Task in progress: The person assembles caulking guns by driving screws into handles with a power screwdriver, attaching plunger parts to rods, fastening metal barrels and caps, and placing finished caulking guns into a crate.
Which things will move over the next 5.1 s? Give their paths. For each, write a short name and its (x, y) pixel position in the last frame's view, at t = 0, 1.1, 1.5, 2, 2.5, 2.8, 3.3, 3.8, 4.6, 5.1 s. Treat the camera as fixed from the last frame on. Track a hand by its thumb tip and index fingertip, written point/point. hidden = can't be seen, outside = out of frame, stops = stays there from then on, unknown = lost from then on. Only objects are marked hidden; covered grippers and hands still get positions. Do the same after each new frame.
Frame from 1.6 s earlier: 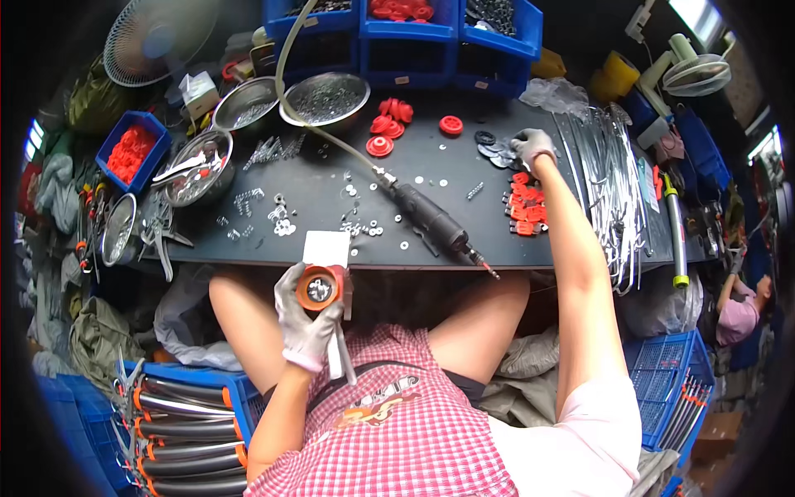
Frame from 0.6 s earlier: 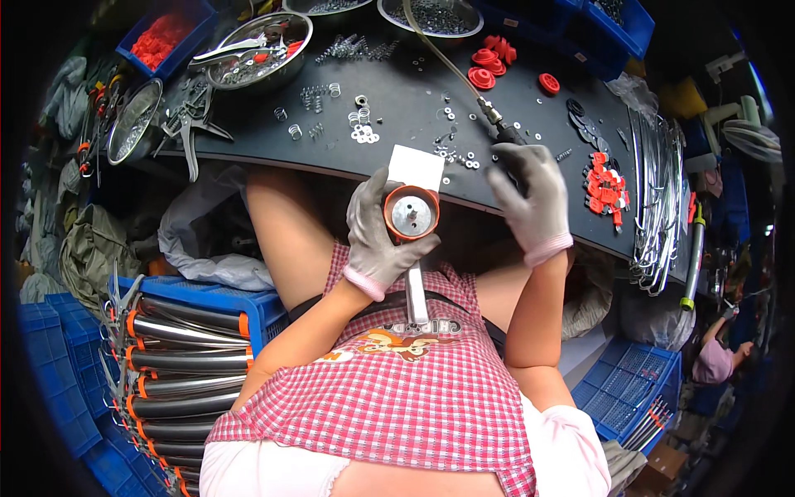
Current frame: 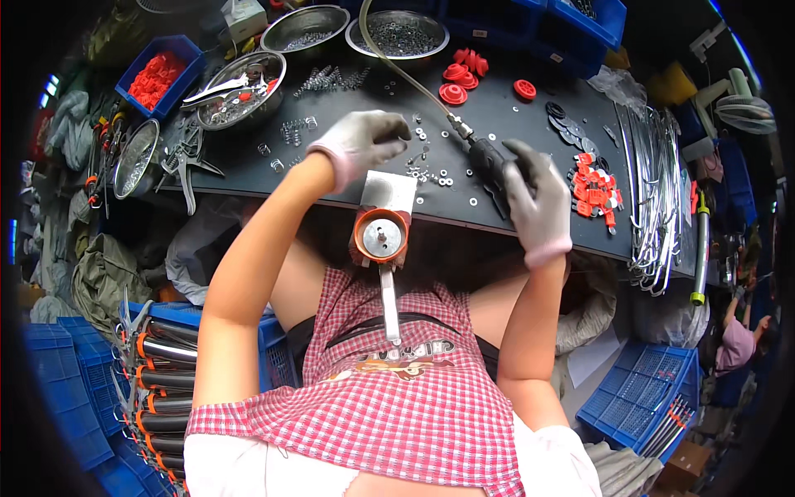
caulking gun handle with orange collar and rod: (383, 248) (383, 248) (383, 248) (383, 248) (383, 248) (383, 248) (389, 249) (400, 260) (415, 264) (411, 252)
black power screwdriver: (493, 171) (612, 219) (564, 253) (556, 277) (563, 283) (554, 278) (563, 268) (529, 238) (457, 209) (496, 175)
round metal plunger disc: (381, 236) (381, 236) hidden hidden hidden hidden (391, 239) (403, 251) (417, 252) (411, 241)
small metal fastener: hidden (411, 202) (389, 224) (404, 233) (411, 243) (405, 242) (425, 228) (406, 231) (357, 218) (364, 225)
left hand: (399, 136)/(405, 120) (409, 210)/(406, 188) (365, 219)/(398, 217) (392, 243)/(395, 217) (401, 247)/(409, 231) (398, 250)/(403, 225) (420, 305)/(396, 253) (427, 305)/(408, 257) (412, 307)/(412, 259) (403, 264)/(402, 242)
right hand: (491, 191)/(495, 165) (680, 219)/(667, 164) (643, 287)/(630, 219) (614, 338)/(619, 260) (620, 332)/(620, 261) (614, 316)/(611, 254) (613, 292)/(611, 233) (564, 255)/(553, 193) (443, 172)/(415, 133) (406, 164)/(439, 107)

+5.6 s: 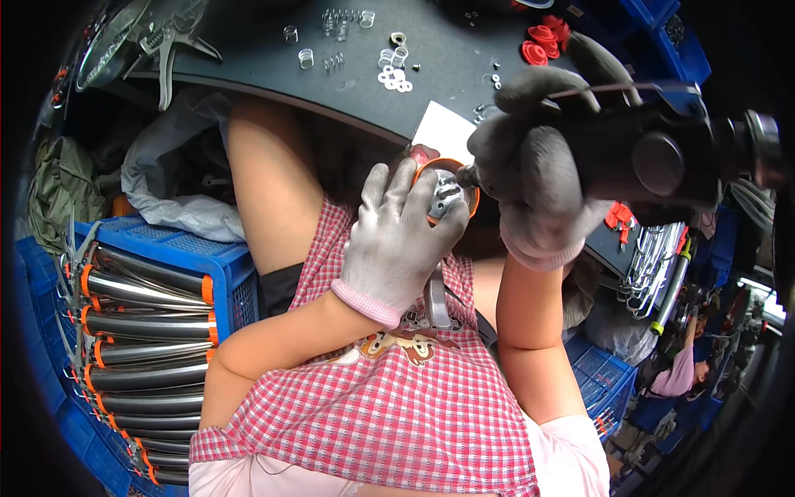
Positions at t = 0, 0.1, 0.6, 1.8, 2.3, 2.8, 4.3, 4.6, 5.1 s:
caulking gun handle with orange collar and rod: (445, 205) (440, 207) (402, 202) (402, 202) (402, 202) (436, 211) (450, 219) stops
black power screwdriver: (609, 155) (655, 224) (603, 310) (652, 298) (630, 285) (598, 249) (572, 167) stops
round metal plunger disc: (446, 194) (440, 194) (406, 189) hidden hidden (441, 193) (457, 199) stops
small metal fastener: hidden hidden hidden (533, 199) (506, 197) (445, 208) hidden hidden hidden
red plastic plunger disc: (534, 53) (534, 53) (534, 53) (534, 53) (534, 53) (534, 53) (534, 53) (533, 52) (537, 148)
left hand: (438, 225)/(452, 204) (434, 227)/(452, 207) (460, 107)/(473, 100) (526, 195)/(523, 138) (496, 226)/(503, 177) (469, 224)/(447, 124) (370, 97)/(360, 91) (402, 107)/(398, 101) (430, 210)/(443, 187)
right hand: (563, 136)/(607, 57) (663, 236)/(684, 127) (613, 312)/(636, 268) (708, 361)/(716, 299) (694, 341)/(701, 274) (611, 243)/(638, 174) (565, 99)/(570, 100) (527, 65)/(530, 43) (530, 168)/(537, 128)

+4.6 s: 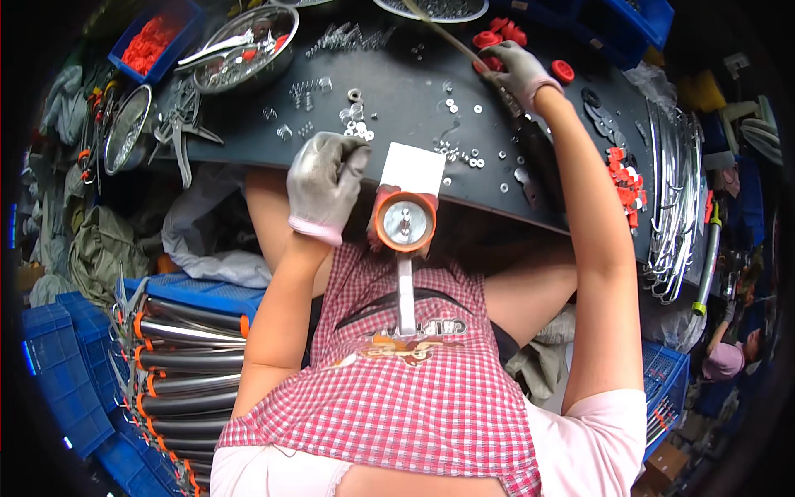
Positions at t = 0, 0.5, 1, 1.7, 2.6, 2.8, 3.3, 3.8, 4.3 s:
caulking gun handle with orange collar and rod: (405, 236) (405, 236) (404, 252) (406, 253) (403, 259) (405, 263) (407, 256) (408, 254) (421, 280)
red plastic plunger disc: (487, 63) (467, 163) (403, 222) (404, 222) (400, 219) (398, 219) (404, 223) (404, 219) (433, 266)
left hand: (365, 156)/(362, 151) (398, 239)/(400, 218) (415, 235)/(406, 192) (422, 270)/(390, 158) (426, 252)/(412, 196) (425, 250)/(414, 192) (431, 255)/(395, 164) (440, 252)/(362, 154) (376, 313)/(279, 187)
right hand: (489, 76)/(486, 54) (472, 182)/(477, 142) (525, 231)/(540, 170) (502, 161)/(505, 159) (427, 239)/(421, 218) (423, 232)/(421, 212) (428, 230)/(426, 198) (450, 226)/(451, 168) (426, 277)/(428, 223)

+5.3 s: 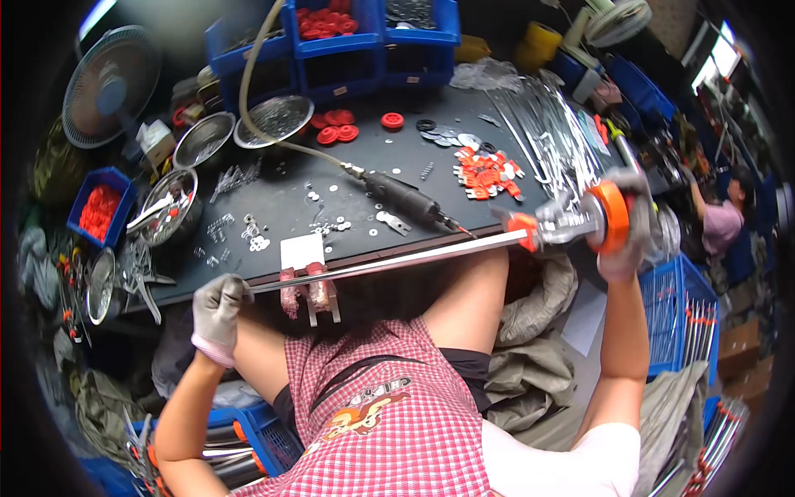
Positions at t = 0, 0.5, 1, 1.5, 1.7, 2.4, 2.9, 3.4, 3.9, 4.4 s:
caulking gun handle with orange collar and rod: (571, 224) (639, 194) (369, 265) (395, 293) (423, 310) (405, 319) (352, 284) (352, 284) (413, 296) (395, 326)
red plastic plunger disc: (637, 215) (680, 167) (631, 23) (652, 126) (691, 187) (664, 175) hidden hidden hidden hidden
shiny metal barrel: hidden hidden hidden hidden hidden (747, 362) (555, 166) (521, 260) (539, 272) (544, 326)
left hand: (241, 280)/(248, 305) (329, 346)/(330, 365) (346, 304)/(350, 281) (367, 302)/(372, 303) (388, 305)/(393, 319) (369, 323)/(367, 336) (318, 328)/(308, 320) (321, 280)/(307, 270) (427, 311)/(447, 221) (475, 346)/(516, 313)
right hand: (598, 205)/(615, 177) (570, 180)/(597, 165) (471, 327)/(500, 284) (653, 474)/(639, 487) (637, 489)/(635, 493) (750, 333)/(749, 309) (576, 177)/(523, 142) (477, 293)/(472, 217) (475, 287)/(465, 240) (517, 361)/(496, 300)

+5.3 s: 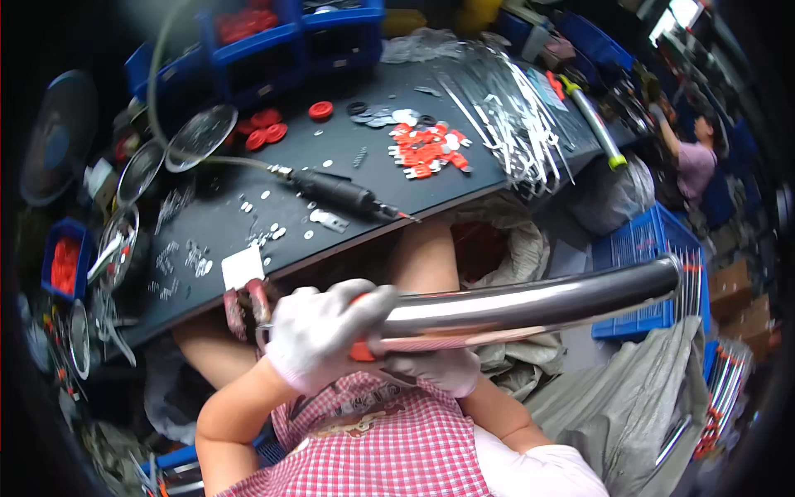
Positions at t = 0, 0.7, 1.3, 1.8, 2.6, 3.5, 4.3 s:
caulking gun handle with orange collar and rod: (340, 340) (150, 379) (175, 361) (74, 304) (222, 298) (164, 368) (170, 383)
shiny metal barrel: (522, 308) (156, 184) (179, 177) (135, 89) (430, 234) (314, 298) (275, 296)
orange barrel end cap: hidden hidden hidden (581, 208) (553, 214) (488, 246) (445, 189)
left hand: (382, 351)/(387, 285) (152, 356)/(115, 328) (180, 347)/(139, 320) (81, 282)/(47, 238) (240, 307)/(224, 245) (183, 380)/(175, 333) (193, 392)/(171, 347)
right hand: (392, 364)/(389, 314) (459, 261)/(461, 254) (470, 275)/(475, 268) (599, 203)/(568, 201) (577, 223)/(534, 189) (470, 294)/(440, 182) (438, 223)/(414, 154)

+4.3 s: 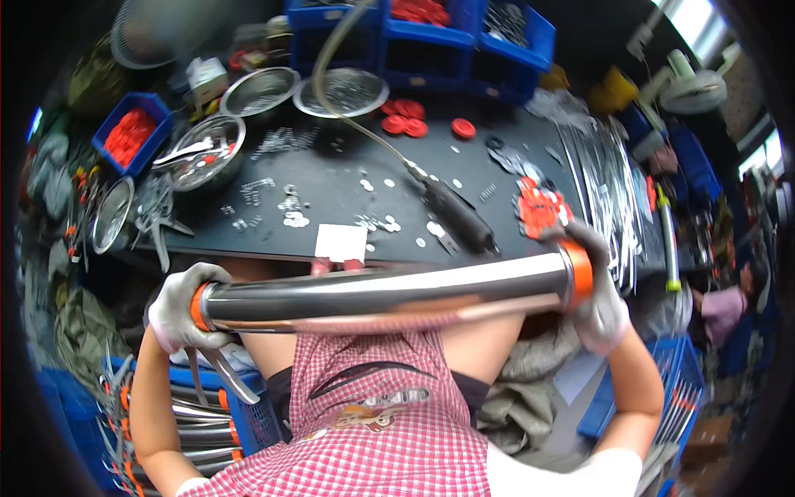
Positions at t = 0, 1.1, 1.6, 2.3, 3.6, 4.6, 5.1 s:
caulking gun handle with orange collar and rod: (204, 323) (185, 313) (203, 315) (207, 322) (228, 363) (202, 439) (103, 444)
shiny metal barrel: (391, 299) (381, 291) (397, 276) (402, 282) (368, 349) (267, 346) (177, 444)
orange barrel end cap: (576, 273) (548, 276) (547, 243) (551, 241) (541, 331) (448, 203) (268, 445)
left hand: (226, 342)/(221, 287) (207, 328)/(209, 282) (225, 325)/(223, 280) (229, 328)/(225, 284) (252, 382)/(255, 308) (215, 421)/(174, 392) (117, 448)/(101, 444)
right hand: (560, 297)/(564, 233) (515, 314)/(551, 263) (571, 259)/(525, 205) (561, 261)/(530, 205) (526, 324)/(512, 289) (439, 203)/(408, 184) (249, 452)/(193, 419)

